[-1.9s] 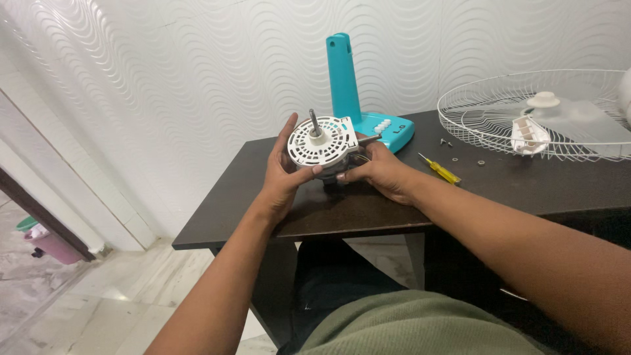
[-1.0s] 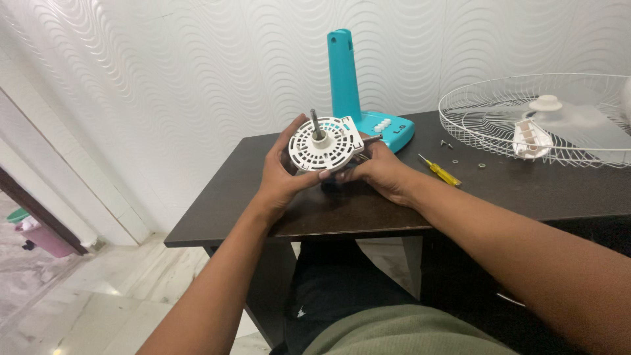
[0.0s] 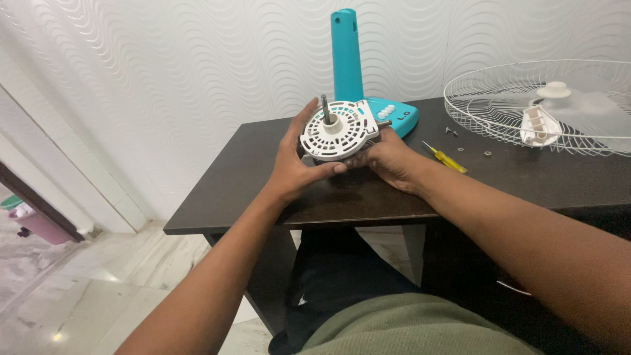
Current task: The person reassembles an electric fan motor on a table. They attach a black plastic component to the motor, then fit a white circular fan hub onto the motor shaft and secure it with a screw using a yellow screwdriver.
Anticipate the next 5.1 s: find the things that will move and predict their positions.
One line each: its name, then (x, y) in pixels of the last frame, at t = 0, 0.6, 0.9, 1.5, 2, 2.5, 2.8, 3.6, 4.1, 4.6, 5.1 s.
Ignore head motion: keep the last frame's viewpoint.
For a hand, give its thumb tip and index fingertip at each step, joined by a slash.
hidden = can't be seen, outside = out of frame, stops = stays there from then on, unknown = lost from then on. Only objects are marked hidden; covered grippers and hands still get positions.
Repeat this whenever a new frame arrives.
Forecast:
left hand: (344, 168)/(316, 100) (334, 157)/(306, 97) (336, 158)/(313, 98) (339, 159)/(322, 109) (341, 158)/(323, 110) (342, 155)/(324, 112) (343, 156)/(324, 108) (345, 163)/(326, 113) (345, 161)/(327, 112) (345, 161)/(314, 102) (345, 162)/(328, 112)

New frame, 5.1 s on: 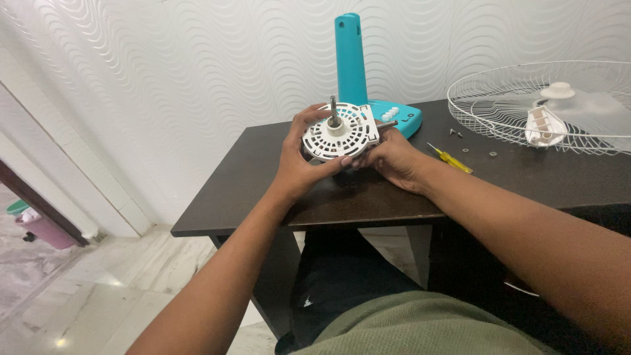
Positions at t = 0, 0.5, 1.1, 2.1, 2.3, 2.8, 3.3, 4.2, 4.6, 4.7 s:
fan motor with white slotted circular cover: (338, 134) (338, 131) (334, 130) (335, 133) (333, 132) (333, 132) (335, 132) (344, 139) (356, 152) (354, 148)
small metal screw: (453, 131) (453, 131) (453, 131) (453, 131) (453, 131) (453, 131) (436, 134) (411, 139) hidden hidden
left hand: (348, 162)/(330, 113) (345, 157)/(329, 114) (347, 160)/(327, 113) (347, 163)/(328, 118) (347, 163)/(326, 116) (347, 162)/(328, 118) (348, 162)/(328, 116) (357, 178)/(340, 126) (361, 190)/(359, 140) (358, 185)/(357, 136)
right hand: (365, 163)/(348, 132) (362, 160)/(346, 133) (361, 163)/(349, 139) (462, 122)/(463, 121) (458, 132)/(454, 134) (445, 130)/(429, 123) (438, 135)/(426, 136) (410, 135)/(399, 125) (394, 148)/(384, 134) (396, 148)/(387, 132)

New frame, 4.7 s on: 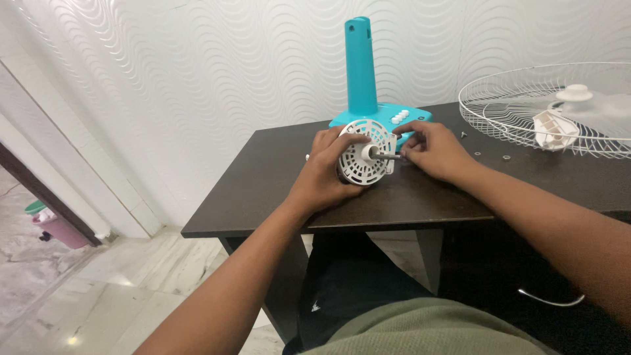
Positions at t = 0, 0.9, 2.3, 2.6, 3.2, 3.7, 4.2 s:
fan motor with white slotted circular cover: (364, 153) (357, 145) (353, 138) stops
left hand: (367, 190)/(368, 141) (359, 176)/(353, 130) (347, 162)/(320, 97) (366, 170)/(345, 119) (369, 170)/(321, 100) (369, 169)/(317, 97) (370, 170)/(315, 96)
right hand: (406, 154)/(397, 137) (414, 158)/(412, 145) (364, 163)/(346, 114) (366, 165)/(345, 108) (376, 169)/(338, 105) (377, 171)/(337, 107) (371, 174)/(340, 106)

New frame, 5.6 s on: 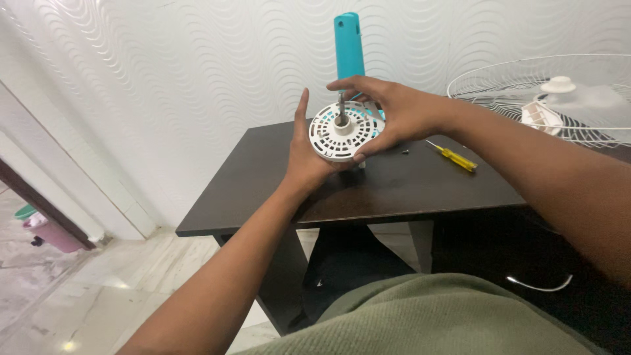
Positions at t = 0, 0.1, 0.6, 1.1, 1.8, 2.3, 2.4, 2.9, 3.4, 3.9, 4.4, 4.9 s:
left hand: (362, 159)/(299, 91) (362, 161)/(299, 91) (363, 160)/(299, 91) (361, 161)/(298, 91) (364, 158)/(297, 90) (364, 159)/(305, 89) (362, 158)/(313, 96) (359, 157)/(327, 116) (361, 157)/(331, 120) (363, 154)/(318, 106) (364, 161)/(319, 102) (363, 159)/(325, 108)

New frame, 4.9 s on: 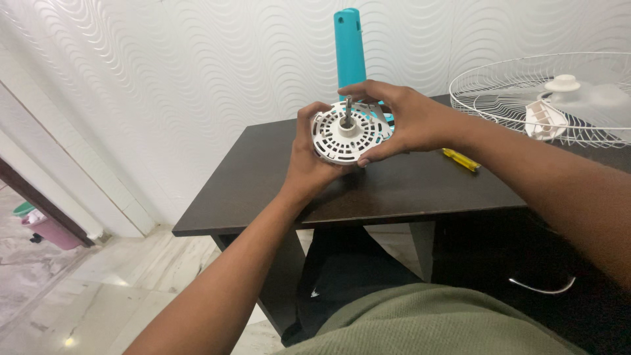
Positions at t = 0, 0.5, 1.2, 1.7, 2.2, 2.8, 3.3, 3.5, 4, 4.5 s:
small metal screw: (406, 153) (406, 153) (406, 153) (406, 153) (406, 153) hidden hidden hidden (380, 110) (355, 111)
left hand: (364, 160)/(326, 107) (362, 160)/(335, 119) (362, 161)/(333, 118) (365, 160)/(334, 120) (365, 161)/(333, 123) (361, 152)/(327, 122) stops
right hand: (368, 167)/(345, 93) (368, 164)/(343, 92) (365, 163)/(344, 91) (365, 162)/(345, 90) (385, 145)/(366, 56) (403, 158)/(398, 151) (408, 158)/(399, 147) (410, 150)/(401, 144) (387, 115)/(384, 105) (362, 115)/(358, 105)

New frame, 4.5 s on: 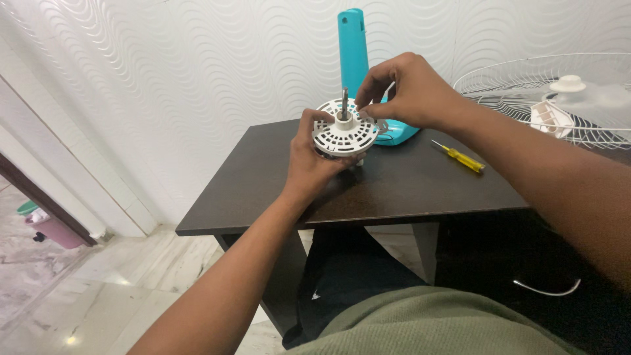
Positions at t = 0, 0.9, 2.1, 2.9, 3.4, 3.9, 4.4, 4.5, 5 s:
yellow screwdriver: (460, 158) (460, 158) (460, 158) (424, 94) (381, 90) (383, 91) (397, 104) (397, 103) (400, 114)
left hand: (365, 151)/(331, 121) (364, 153)/(328, 123) (361, 151)/(326, 122) (360, 150)/(324, 122) (361, 153)/(328, 123) (361, 153)/(330, 123) (355, 159)/(338, 123) (356, 160)/(340, 124) (358, 160)/(343, 128)
right hand: (365, 114)/(362, 104) (367, 117)/(363, 113) (362, 102)/(365, 96) (430, 104)/(433, 93) (399, 92)/(388, 81) (397, 97)/(387, 81) (400, 119)/(396, 97) (393, 119)/(400, 100) (400, 126)/(419, 118)

